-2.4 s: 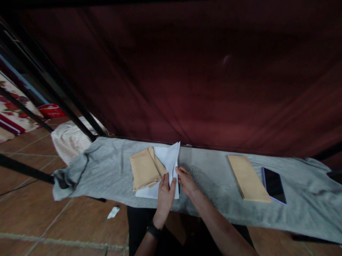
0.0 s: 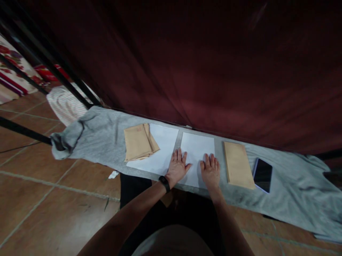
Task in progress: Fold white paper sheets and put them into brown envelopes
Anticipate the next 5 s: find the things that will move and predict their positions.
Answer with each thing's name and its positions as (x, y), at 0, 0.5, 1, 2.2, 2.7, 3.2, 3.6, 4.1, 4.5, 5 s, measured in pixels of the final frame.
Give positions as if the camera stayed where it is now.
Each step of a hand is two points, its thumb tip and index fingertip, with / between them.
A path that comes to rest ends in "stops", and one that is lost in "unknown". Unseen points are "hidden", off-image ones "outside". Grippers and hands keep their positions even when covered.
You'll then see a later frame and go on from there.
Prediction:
white paper sheet: (196, 159) (196, 158) (195, 157) (196, 158) (196, 158) (194, 159) (209, 133) (196, 162) (195, 163) (193, 163)
left hand: (190, 165)/(187, 153) (182, 153)/(183, 144) (194, 166)/(196, 157) (189, 171)/(186, 158) (184, 159)/(183, 151) unknown
right hand: (203, 163)/(207, 156) (204, 161)/(209, 154) (200, 162)/(202, 153) (203, 173)/(207, 163) (209, 166)/(212, 158) (211, 151)/(210, 153) (233, 143)/(231, 142) (217, 171)/(212, 168) (208, 174)/(206, 165) (209, 174)/(211, 166)

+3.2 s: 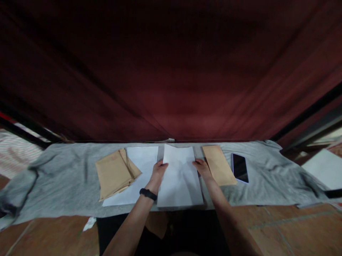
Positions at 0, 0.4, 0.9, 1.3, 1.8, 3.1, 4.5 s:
white paper sheet: (179, 173) (183, 145) (181, 176) (180, 177) (179, 177) (179, 172) (180, 172)
right hand: (193, 160)/(192, 162) (204, 149)/(204, 148) (202, 179)/(197, 177) (194, 184)/(190, 175) (196, 184)/(196, 174) (187, 183)/(183, 173) (192, 189)/(193, 176)

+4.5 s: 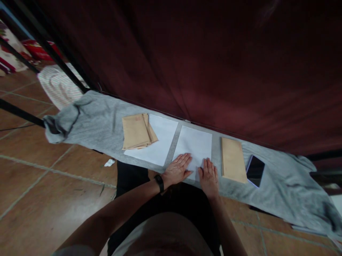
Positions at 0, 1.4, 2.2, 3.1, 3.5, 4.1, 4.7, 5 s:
left hand: (191, 173)/(192, 159) (192, 140)/(193, 134) (195, 139)/(194, 131) (187, 141)/(185, 133) (188, 141)/(186, 133) (188, 141)/(186, 133) (192, 164)/(193, 153) (186, 165)/(187, 153)
right hand: (200, 170)/(204, 159) (196, 141)/(197, 135) (200, 142)/(205, 135) (192, 138)/(195, 132) (203, 141)/(208, 136) (193, 159)/(198, 150) (195, 159)/(199, 150) (198, 162)/(204, 154)

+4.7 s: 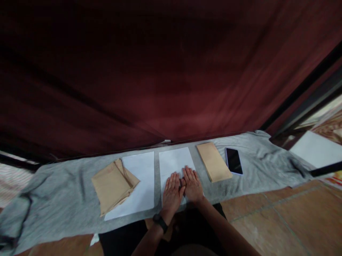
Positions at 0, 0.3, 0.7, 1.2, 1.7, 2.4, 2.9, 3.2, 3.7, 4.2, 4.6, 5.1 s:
left hand: (183, 188)/(179, 176) (177, 192)/(173, 179) (177, 194)/(175, 181) (183, 208)/(182, 191) (177, 205)/(182, 194) (181, 193)/(179, 179) (180, 179)/(177, 167) (182, 170)/(176, 160) (175, 173)/(170, 164) (176, 173)/(170, 164) (176, 171)/(172, 162) (175, 160)/(174, 152)
right hand: (184, 180)/(183, 170) (187, 182)/(188, 171) (188, 187)/(189, 174) (188, 192)/(187, 180) (191, 193)/(190, 180) (187, 195)/(186, 182) (191, 195)/(191, 181) (190, 195)/(190, 181) (191, 186)/(189, 175) (181, 166)/(180, 158) (181, 167)/(180, 158) (181, 164)/(180, 156)

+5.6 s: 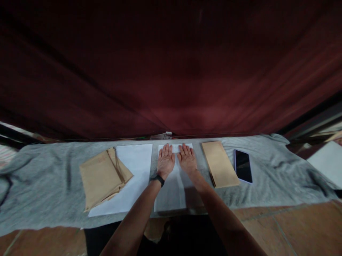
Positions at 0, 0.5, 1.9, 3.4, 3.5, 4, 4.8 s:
white paper sheet: (176, 174) (177, 174) (179, 174) (177, 176) (177, 176) (178, 184) (178, 184)
left hand: (173, 155)/(171, 147) (169, 156)/(166, 147) (168, 186)/(164, 173) (164, 212)/(170, 200) (164, 210)/(170, 200) (156, 224)/(169, 213) (153, 212)/(166, 206)
right hand: (179, 155)/(180, 147) (184, 155)/(186, 147) (187, 158)/(188, 149) (191, 210)/(186, 195) (190, 210)/(185, 196) (206, 215)/(190, 204) (206, 210)/(194, 202)

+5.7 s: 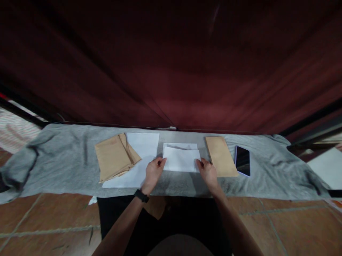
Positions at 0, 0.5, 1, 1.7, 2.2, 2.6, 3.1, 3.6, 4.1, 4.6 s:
left hand: (165, 159)/(164, 164) (165, 155)/(163, 158) (165, 154)/(163, 155) (165, 154)/(164, 154) (170, 154)/(169, 151) (182, 155)/(180, 147) (174, 156)/(173, 147) (176, 155)/(173, 146) (176, 155)/(173, 146) (192, 156)/(188, 148)
right hand: (198, 161)/(199, 163) (196, 155)/(199, 157) (196, 153)/(200, 154) (179, 158)/(181, 149) (181, 159)/(182, 150) (184, 160)/(183, 151) (177, 154)/(177, 147) (181, 154)/(183, 146) (192, 155)/(194, 147) (194, 156)/(195, 147)

